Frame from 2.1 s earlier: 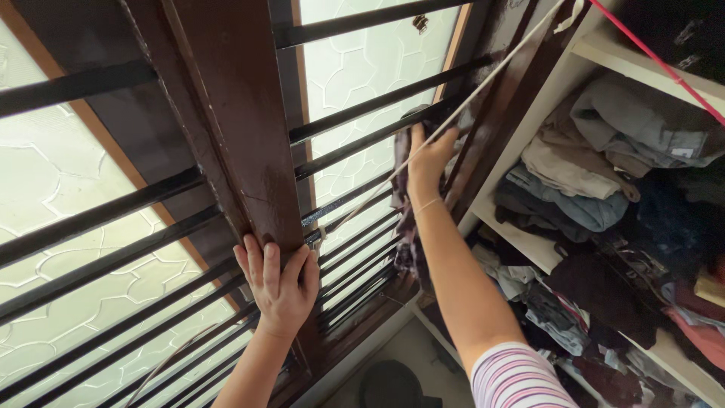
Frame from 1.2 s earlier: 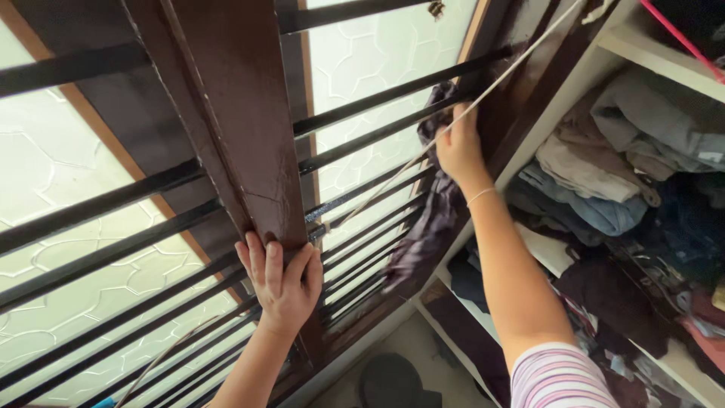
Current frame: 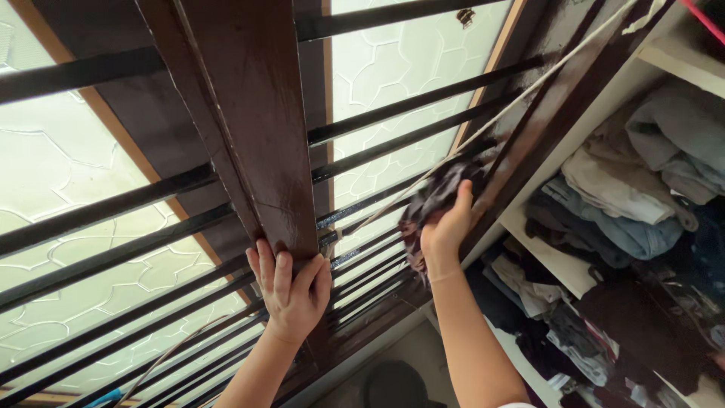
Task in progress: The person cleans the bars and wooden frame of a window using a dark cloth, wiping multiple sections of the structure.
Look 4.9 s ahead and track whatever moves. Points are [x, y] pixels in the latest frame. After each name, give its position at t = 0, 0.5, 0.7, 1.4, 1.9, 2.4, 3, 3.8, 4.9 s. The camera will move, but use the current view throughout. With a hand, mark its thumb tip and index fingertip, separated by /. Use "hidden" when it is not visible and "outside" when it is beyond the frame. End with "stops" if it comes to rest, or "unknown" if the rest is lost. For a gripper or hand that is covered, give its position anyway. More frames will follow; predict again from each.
dark patterned cloth: [433, 202] [439, 232] [380, 242] [367, 271] [396, 271] [369, 217] [406, 224] [400, 243] [411, 237]
left hand: [326, 260]/[320, 253] [327, 259]/[322, 253] [326, 260]/[322, 253] [324, 261]/[317, 252] [322, 266]/[322, 252] [323, 262]/[323, 251] [328, 260]/[327, 251] [328, 267]/[328, 257] [332, 267]/[335, 255]
right hand: [463, 181]/[455, 166] [479, 203]/[502, 180] [379, 189]/[381, 164] [308, 210]/[331, 189] [458, 226]/[437, 211] [412, 201]/[370, 197] [464, 181]/[445, 159] [380, 190]/[363, 195] [430, 194]/[434, 174]

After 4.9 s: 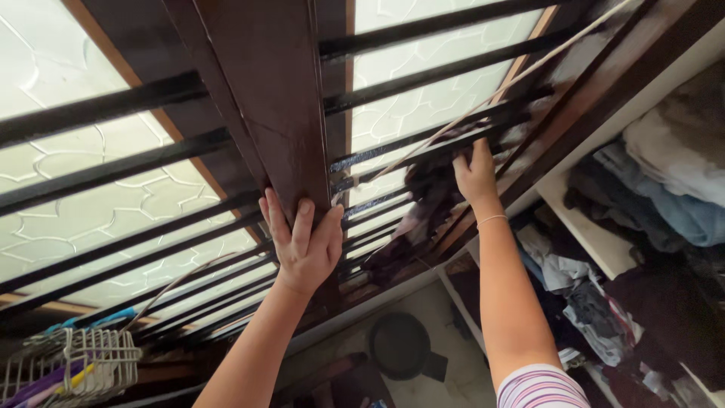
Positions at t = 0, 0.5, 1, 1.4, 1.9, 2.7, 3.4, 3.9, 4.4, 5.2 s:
dark patterned cloth: [427, 198] [415, 213] [412, 218] [422, 200] [189, 156] [195, 206] [201, 168] [213, 214] [208, 149] [299, 286]
left hand: [336, 218]/[340, 206] [330, 215]/[333, 203] [342, 222]/[345, 198] [371, 271]/[341, 206] [167, 188]/[148, 163] [220, 283]/[213, 266] [199, 280]/[190, 261] [225, 283]/[222, 266] [201, 218]/[165, 172] [291, 307]/[292, 293]
right hand: [455, 153]/[463, 131] [361, 207]/[361, 202] [436, 187]/[428, 175] [456, 168]/[468, 156] unknown

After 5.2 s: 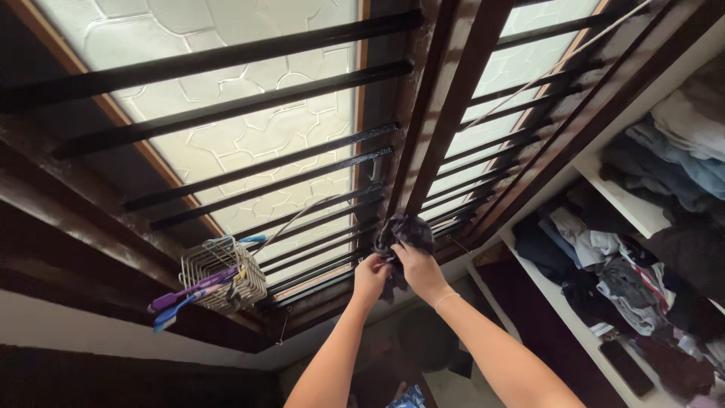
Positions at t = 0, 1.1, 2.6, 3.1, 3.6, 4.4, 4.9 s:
dark patterned cloth: [401, 240] [372, 214] [307, 263] [318, 222] [338, 239] [309, 249] [374, 236]
left hand: [389, 263]/[389, 253] [365, 240]/[364, 225] [309, 285]/[316, 272] [313, 237]/[304, 228] [330, 260]/[318, 249] [317, 267]/[294, 254] [389, 259]/[381, 235]
right hand: [402, 256]/[392, 241] [379, 228]/[376, 203] [324, 283]/[310, 272] [326, 242]/[313, 224] [339, 262]/[329, 253] [323, 266]/[319, 261] [392, 254]/[390, 253]

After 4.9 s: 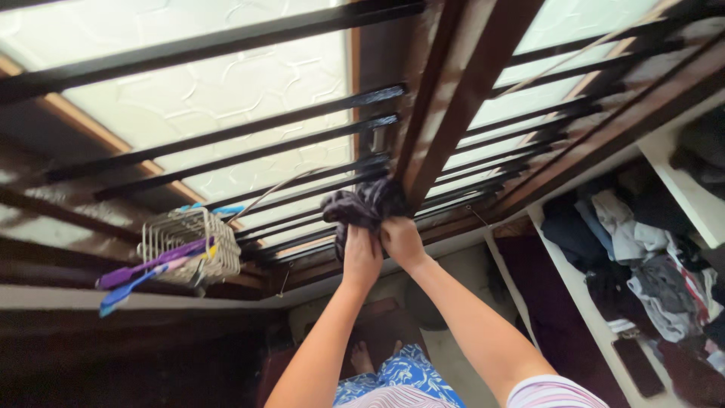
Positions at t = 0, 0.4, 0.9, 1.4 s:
dark patterned cloth: [365, 207] [400, 134] [370, 208] [374, 210]
left hand: [375, 236]/[370, 209] [420, 190]/[411, 160] [380, 230]/[385, 213] [380, 241]/[381, 214]
right hand: [383, 228]/[381, 226] [445, 184]/[443, 160] [396, 235]/[392, 220] [384, 248]/[383, 218]

